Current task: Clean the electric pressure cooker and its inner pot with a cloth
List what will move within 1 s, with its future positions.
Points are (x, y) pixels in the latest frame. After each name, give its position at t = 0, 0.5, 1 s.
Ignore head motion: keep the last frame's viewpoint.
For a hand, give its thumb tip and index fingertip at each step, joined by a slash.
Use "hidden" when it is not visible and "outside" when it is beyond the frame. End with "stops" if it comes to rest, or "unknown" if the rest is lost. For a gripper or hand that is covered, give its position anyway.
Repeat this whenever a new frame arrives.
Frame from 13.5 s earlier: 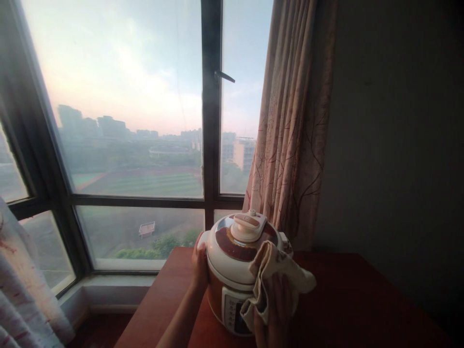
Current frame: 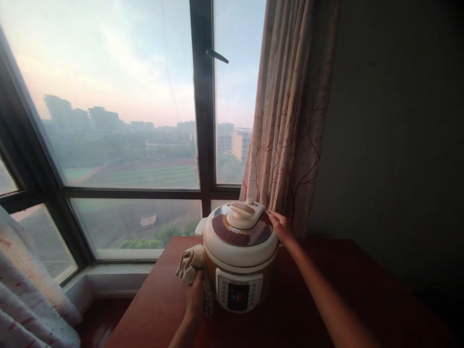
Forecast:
beige cleaning cloth: (194, 271) (193, 252) (203, 261)
left hand: (203, 268)/(203, 265) (204, 254)/(204, 245) (223, 280)/(218, 261)

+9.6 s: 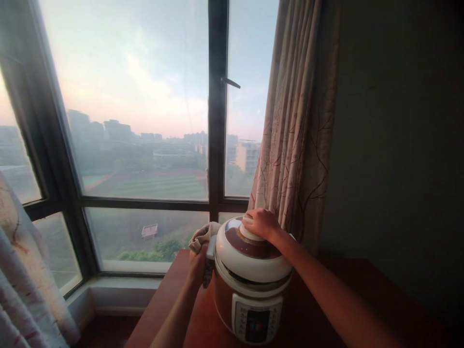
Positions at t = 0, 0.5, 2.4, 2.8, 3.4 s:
beige cleaning cloth: (204, 244) (207, 244) hidden (198, 245) (210, 234)
white and brown cooker lid: (254, 246) (295, 252) (343, 331) stops
right hand: (243, 221)/(247, 222) (286, 215)/(284, 209) (323, 301)/(322, 291) (316, 262)/(309, 256) (284, 246)/(280, 243)

